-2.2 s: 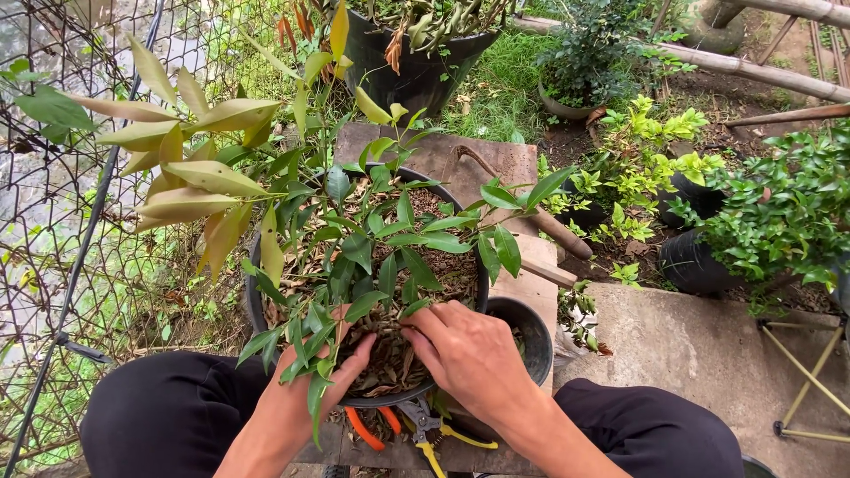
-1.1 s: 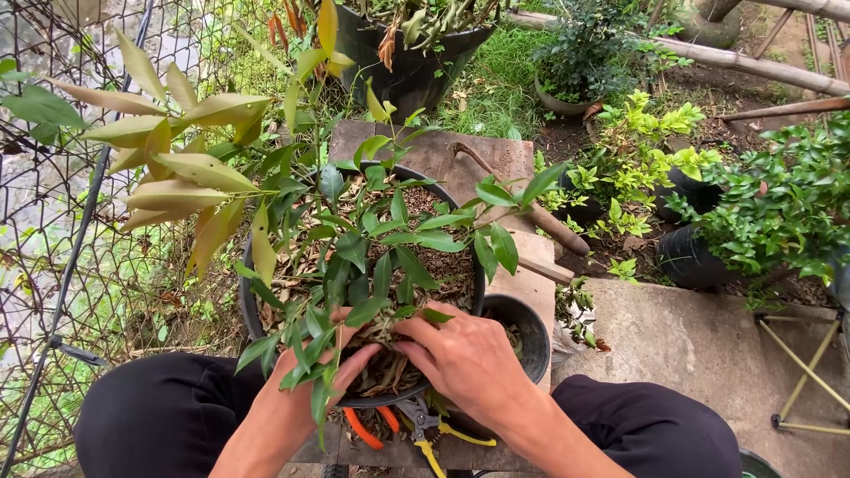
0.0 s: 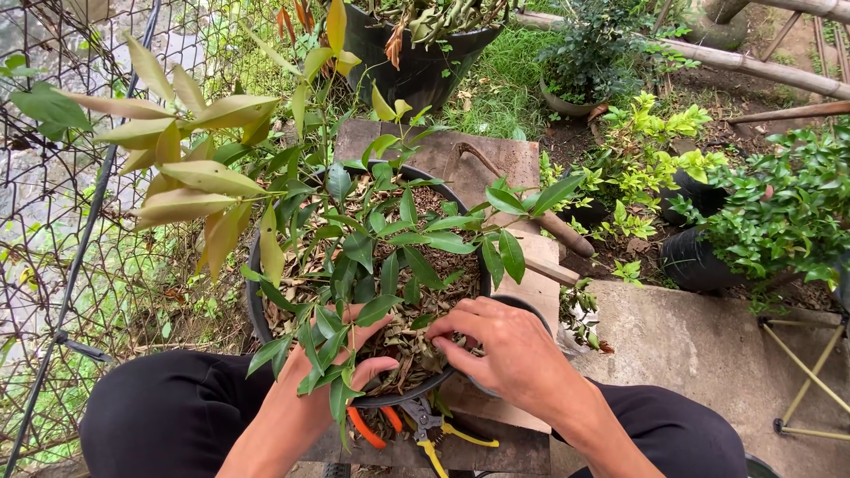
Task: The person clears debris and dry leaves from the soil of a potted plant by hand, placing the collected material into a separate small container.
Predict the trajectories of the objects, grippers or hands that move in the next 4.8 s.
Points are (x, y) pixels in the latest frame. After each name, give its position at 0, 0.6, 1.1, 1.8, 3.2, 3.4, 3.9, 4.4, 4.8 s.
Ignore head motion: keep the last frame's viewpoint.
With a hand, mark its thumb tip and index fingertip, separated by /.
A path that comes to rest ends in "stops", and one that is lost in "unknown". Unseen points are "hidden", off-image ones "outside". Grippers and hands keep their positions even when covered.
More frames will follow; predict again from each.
left hand: (386, 361)/(393, 313) (387, 365)/(392, 327) (381, 350)/(384, 350) (391, 373)/(395, 316) (364, 390)/(363, 322) (360, 381)/(360, 336) (308, 374)/(351, 337) (363, 370)/(368, 318) (367, 373)/(373, 328)
right hand: (439, 340)/(432, 332) (410, 347)/(405, 341) (412, 351)/(411, 350) (435, 355)/(430, 356) (406, 381)/(417, 312) (399, 378)/(394, 315) (400, 364)/(401, 299) (398, 351)/(397, 306) (389, 366)/(398, 299)

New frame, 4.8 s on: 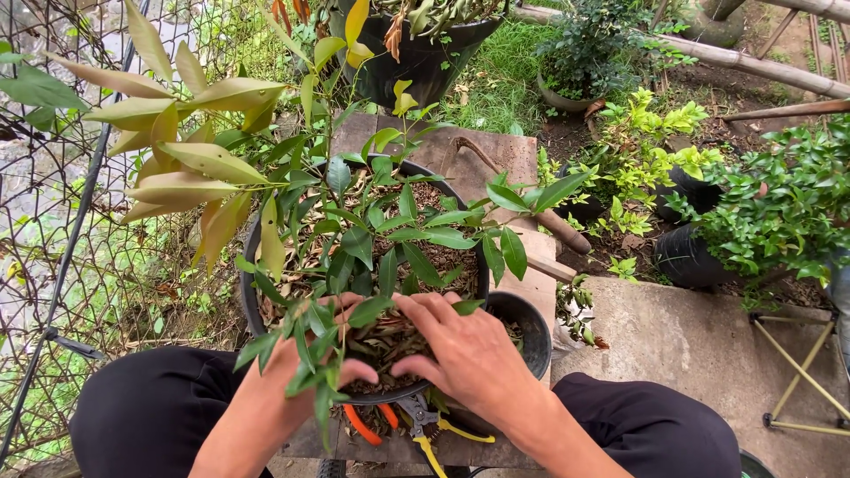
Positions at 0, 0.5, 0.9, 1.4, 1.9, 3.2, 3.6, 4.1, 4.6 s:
pinch of dry leaf debris: hidden hidden hidden hidden hidden (412, 311) (458, 320) hidden hidden
left hand: (368, 371)/(375, 325) (366, 349)/(372, 298) (371, 364)/(375, 306) (357, 349)/(384, 322) (378, 367)/(382, 310) (399, 370)/(388, 301) (399, 376)/(389, 299) (403, 382)/(395, 304) (401, 378)/(388, 305)
right hand: (390, 364)/(400, 297) (409, 343)/(397, 307) (394, 348)/(400, 305) (393, 348)/(401, 311) (398, 343)/(406, 308) (427, 320)/(425, 309) (466, 326)/(461, 318) (508, 321)/(518, 296) (445, 304)/(438, 303)

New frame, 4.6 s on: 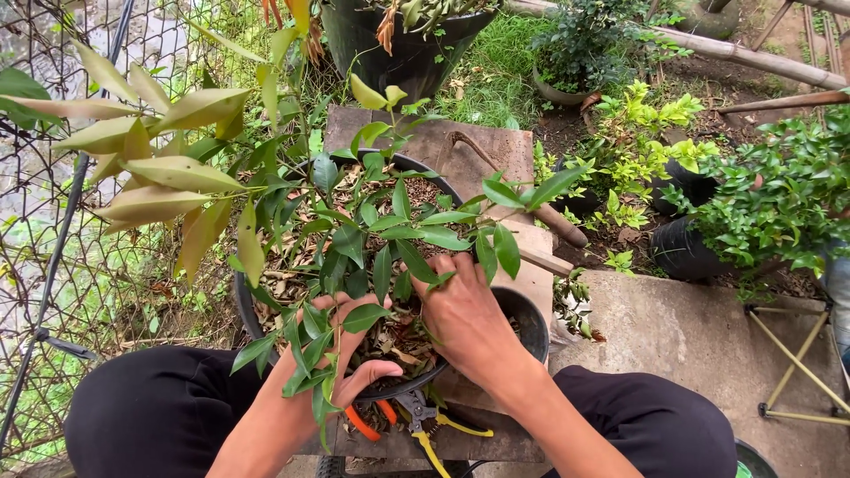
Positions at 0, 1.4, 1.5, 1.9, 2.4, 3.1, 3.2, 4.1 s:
left hand: (396, 377)/(382, 304) (399, 357)/(374, 282) (400, 358)/(377, 283) (380, 349)/(368, 294) (372, 366)/(382, 329) (355, 338)/(361, 288) (333, 346)/(367, 319) (312, 385)/(351, 366)
right hand: (440, 302)/(433, 301) (392, 368)/(406, 310) (393, 367)/(404, 311) (398, 342)/(411, 301) (401, 341)/(410, 298) (391, 330)/(391, 285) (403, 332)/(410, 287) (367, 359)/(389, 295)

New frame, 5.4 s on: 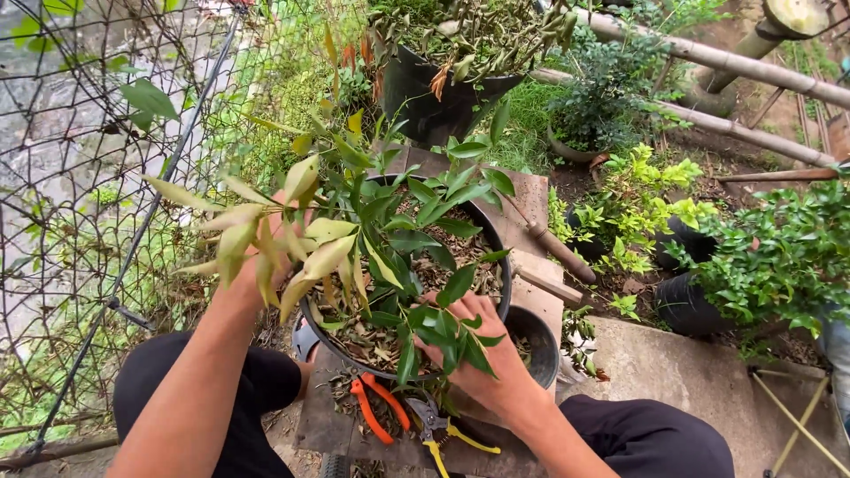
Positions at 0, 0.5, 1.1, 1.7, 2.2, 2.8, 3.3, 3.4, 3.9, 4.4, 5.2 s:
leafy plant in large black pot: (402, 272) (391, 267) (380, 276) (384, 284) stops
left hand: (286, 243)/(284, 219) (270, 268)/(282, 261) (364, 365)/(321, 329) (383, 376)/(372, 335) (374, 358)/(374, 318) (375, 349)/(373, 323) (379, 358)/(373, 323) (379, 356)/(376, 322) (366, 357)/(374, 346) (372, 360)/(372, 356) (368, 367)/(365, 356)
right hand: (423, 333)/(419, 308) (451, 345)/(423, 329) (440, 359)/(417, 349) (460, 338)/(436, 301) (452, 332)/(429, 317) (457, 309)/(448, 336) (462, 343)/(429, 322) (472, 339)/(447, 322) (462, 345)/(459, 336) (461, 358)/(460, 337) (464, 351)/(460, 318)

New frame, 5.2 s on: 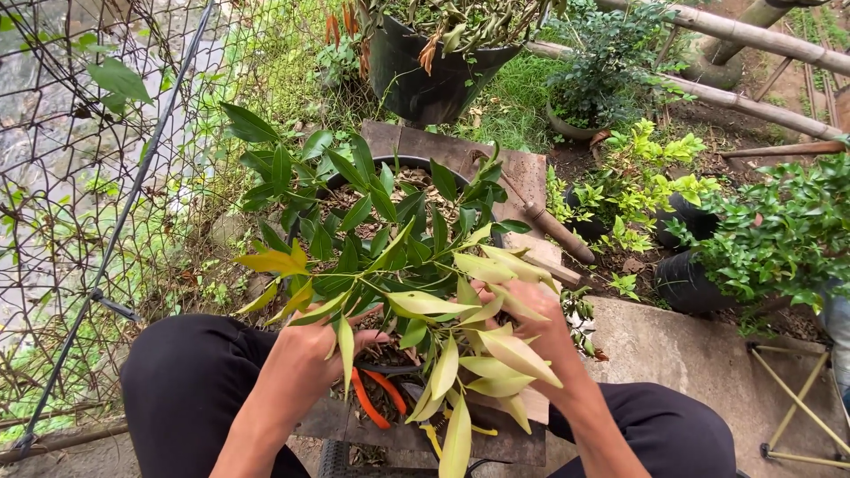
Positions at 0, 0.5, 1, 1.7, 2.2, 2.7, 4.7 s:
small bunch of dry leaves and twigs: hidden (579, 328) (567, 337) (557, 321) hidden hidden hidden
left hand: (375, 343)/(371, 332) (369, 342)/(379, 334) (370, 345)/(381, 333) (369, 352)/(345, 343) (343, 349)/(355, 340) (310, 346)/(334, 342) (388, 370)/(356, 311)
right hand: (472, 327)/(469, 294) (541, 330)/(541, 331) (552, 340)/(548, 345) (520, 330)/(516, 307) (467, 318)/(443, 304) (475, 292)/(456, 283) (457, 356)/(459, 324)

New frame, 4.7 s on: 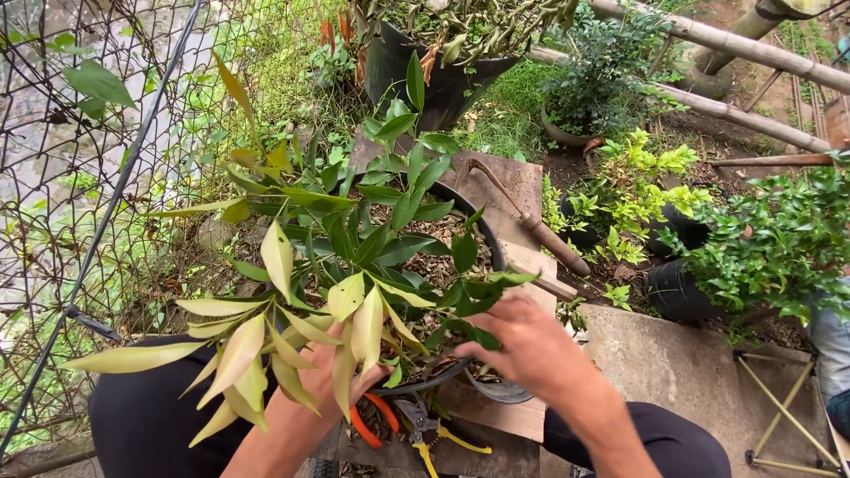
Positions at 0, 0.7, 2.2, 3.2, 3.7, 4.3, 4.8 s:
left hand: (384, 372)/(353, 313) (369, 349)/(356, 309) (297, 312)/(300, 300) (326, 332)/(356, 308) (365, 354)/(352, 302) (339, 332)/(345, 299) (363, 357)/(348, 301)
right hand: (457, 359)/(459, 327) (410, 373)/(417, 323) (427, 350)/(425, 310) (415, 346)/(432, 330) (415, 345)/(428, 335) (424, 339)/(444, 336) (441, 336)/(453, 327)

